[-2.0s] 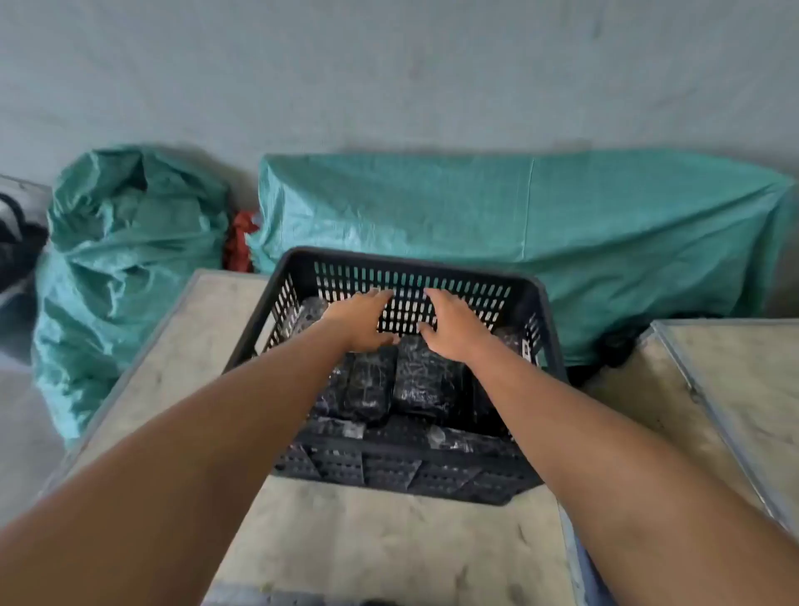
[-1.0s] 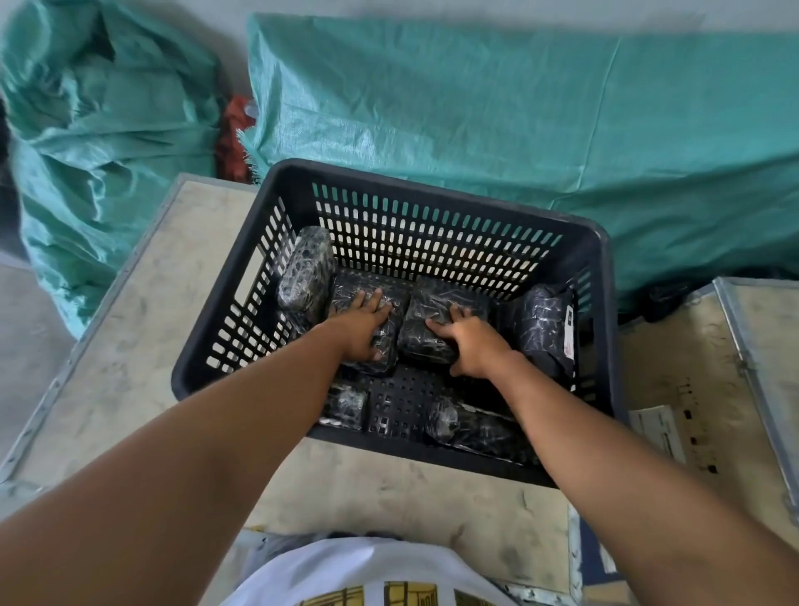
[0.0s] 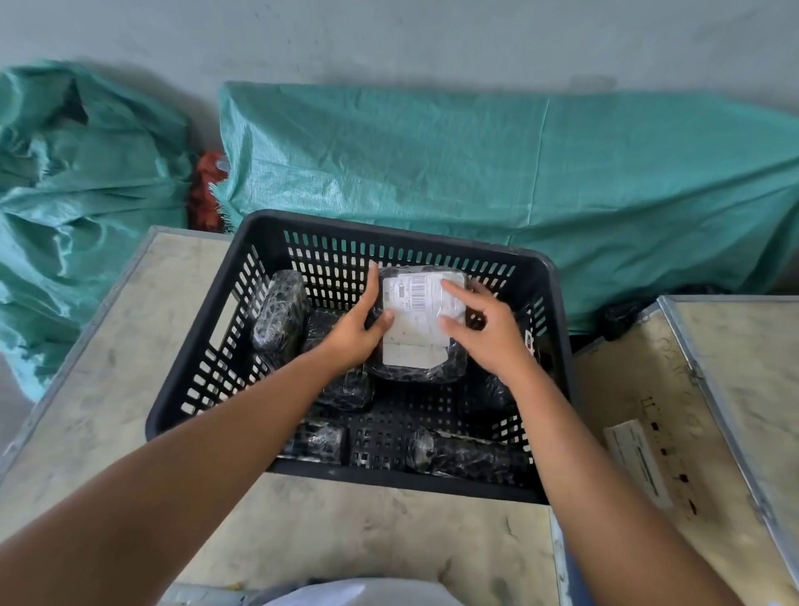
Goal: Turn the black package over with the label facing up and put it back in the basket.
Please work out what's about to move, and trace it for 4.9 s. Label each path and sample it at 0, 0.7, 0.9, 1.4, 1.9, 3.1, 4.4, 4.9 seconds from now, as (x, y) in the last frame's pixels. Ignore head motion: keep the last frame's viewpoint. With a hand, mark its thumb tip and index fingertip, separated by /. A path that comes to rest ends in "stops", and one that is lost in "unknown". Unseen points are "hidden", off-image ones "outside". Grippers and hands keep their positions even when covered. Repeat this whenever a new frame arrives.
black wrapped package with white label: (419, 322) (425, 361) (425, 363) (417, 407) stops
black package with red-printed label: (487, 390) (487, 390) (487, 390) (487, 390) (481, 368) (472, 307) (442, 342) (458, 402)
left hand: (400, 312)/(376, 262) (393, 395)/(399, 329) (394, 389)/(400, 340) (394, 390)/(399, 342) (395, 390)/(401, 342) (416, 273)/(432, 243) (416, 359)/(414, 307) (430, 440)/(444, 408)
right hand: (438, 321)/(443, 277) (428, 376)/(436, 318) (435, 382)/(437, 341) (467, 330)/(477, 305) (454, 366)/(474, 321) (459, 334)/(479, 273) (442, 368)/(464, 315) (480, 474)/(474, 450)

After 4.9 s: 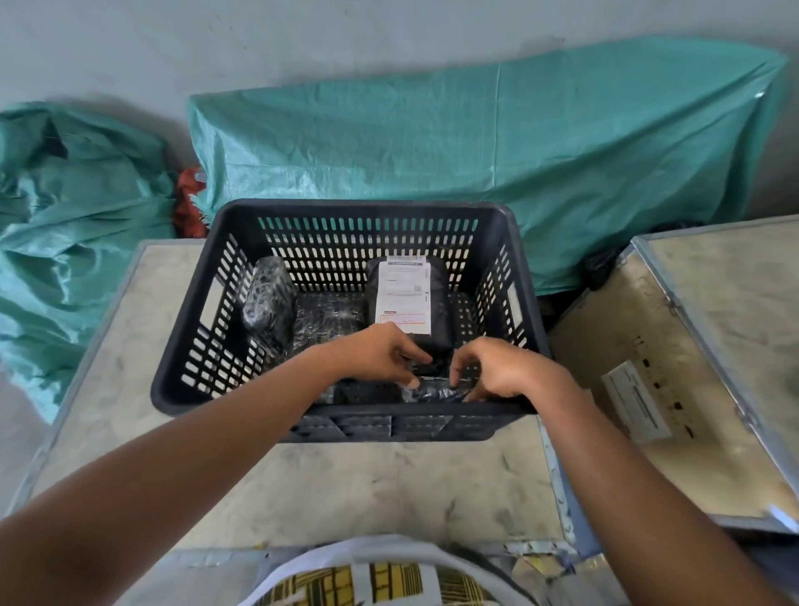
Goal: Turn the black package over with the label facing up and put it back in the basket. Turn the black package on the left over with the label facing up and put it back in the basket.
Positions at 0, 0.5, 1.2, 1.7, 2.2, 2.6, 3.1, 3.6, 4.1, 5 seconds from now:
black wrapped package with barcode label: (439, 389) (441, 375) (415, 263) (416, 279) (412, 289) (398, 292) (412, 288) stops
black wrapped package with creased label: (327, 325) (327, 325) (327, 325) (327, 325) (327, 325) (327, 325) (327, 325) (322, 333) (323, 327) (313, 301)
left hand: (414, 384)/(426, 356) (418, 383)/(433, 339) (377, 209)/(378, 167) (405, 287)/(402, 235) (414, 317)/(385, 249) (396, 319)/(373, 257) (263, 287)/(255, 247) (200, 335)/(213, 287) (193, 333)/(210, 283) (200, 333)/(217, 288)
right hand: (463, 407)/(454, 386) (454, 370)/(447, 358) (448, 290)/(453, 232) (442, 287)/(441, 243) (409, 308)/(439, 256) (401, 313)/(424, 267) (366, 285)/(370, 262) (328, 378)/(305, 325) (336, 371)/(305, 319) (318, 306)/(300, 271)

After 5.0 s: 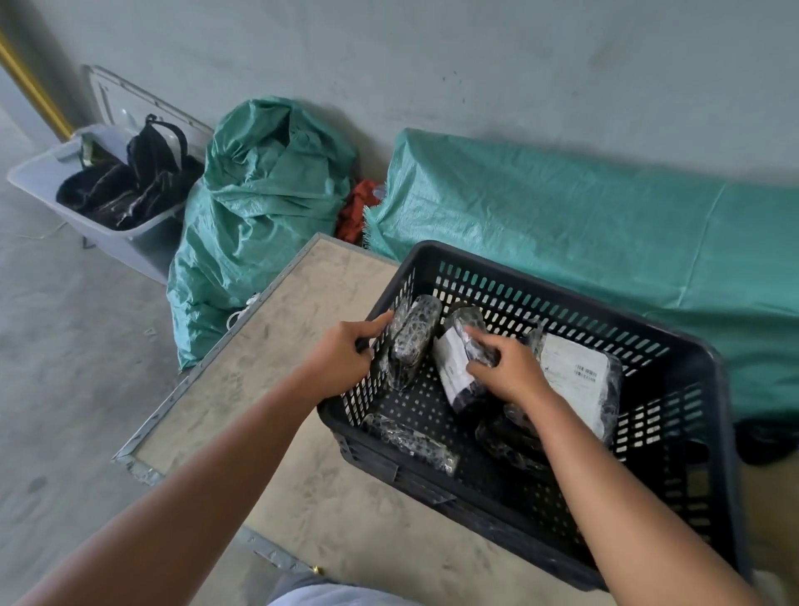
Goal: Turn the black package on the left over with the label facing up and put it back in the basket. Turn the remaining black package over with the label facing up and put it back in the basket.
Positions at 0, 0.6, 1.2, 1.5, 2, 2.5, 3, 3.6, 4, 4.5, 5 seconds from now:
black wrapped package with creased label: (464, 360) (535, 405) (482, 337) (459, 349) (466, 364) (462, 375) (459, 375) (452, 398) stops
black bubble-wrapped package with label: (413, 337) (413, 337) (413, 337) (413, 337) (413, 337) (413, 337) (413, 337) (407, 329) (402, 336) (428, 358) (505, 364)
left hand: (360, 350)/(391, 316) (483, 368)/(495, 353) (449, 318)/(459, 298) (443, 352)/(452, 316) (438, 381)/(458, 332) (436, 383)/(439, 357) (433, 379)/(440, 365) (365, 357)/(396, 308) (361, 360)/(394, 303) (362, 356)/(397, 304) (450, 364)/(464, 309)
right hand: (467, 367)/(463, 327) (593, 386)/(563, 323) (490, 360)/(528, 317) (467, 372)/(497, 337) (468, 396)/(494, 346) (472, 406)/(485, 370) (466, 409)/(471, 396) (392, 366)/(412, 318) (396, 355)/(414, 329) (451, 352)/(456, 323) (565, 336)/(552, 299)

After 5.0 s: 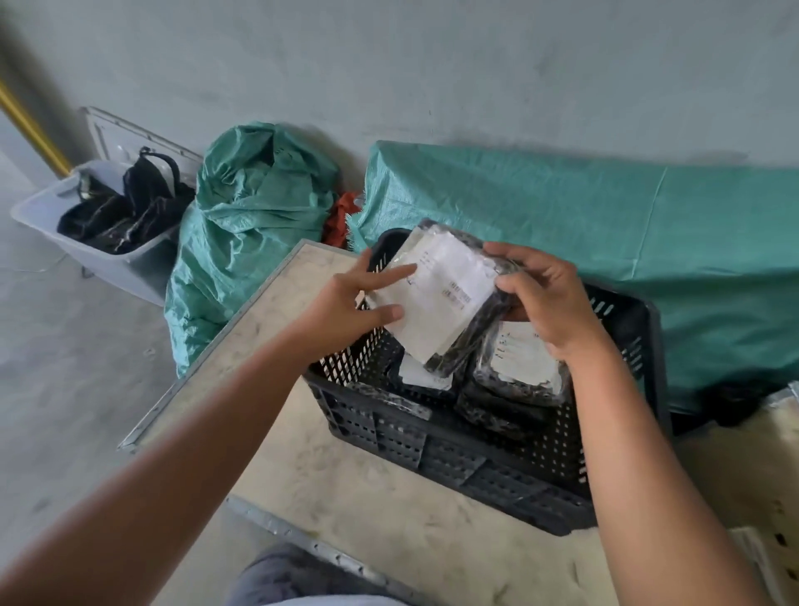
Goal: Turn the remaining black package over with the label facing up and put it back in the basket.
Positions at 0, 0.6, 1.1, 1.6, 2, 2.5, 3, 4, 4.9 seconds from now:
black bubble-wrapped package with label: (439, 296) (436, 289) (433, 314) (433, 316) (432, 316) (426, 326) stops
black wrapped package with barcode label: (391, 401) (391, 401) (391, 401) (391, 401) (391, 401) (394, 404) (400, 389) (452, 278) (444, 313)
left hand: (404, 312)/(412, 264) (412, 304)/(421, 271) (416, 367)/(426, 300) (416, 376)/(422, 307) (411, 343)/(422, 304) (361, 409)/(390, 392) (369, 378)/(403, 352) (415, 302)/(427, 239) (423, 339)/(427, 283)
right hand: (494, 277)/(482, 249) (471, 302)/(490, 260) (436, 356)/(460, 310) (443, 360)/(459, 314) (445, 345)/(453, 311) (423, 427)/(402, 406) (420, 410)/(412, 388) (491, 272)/(504, 235) (438, 344)/(464, 302)

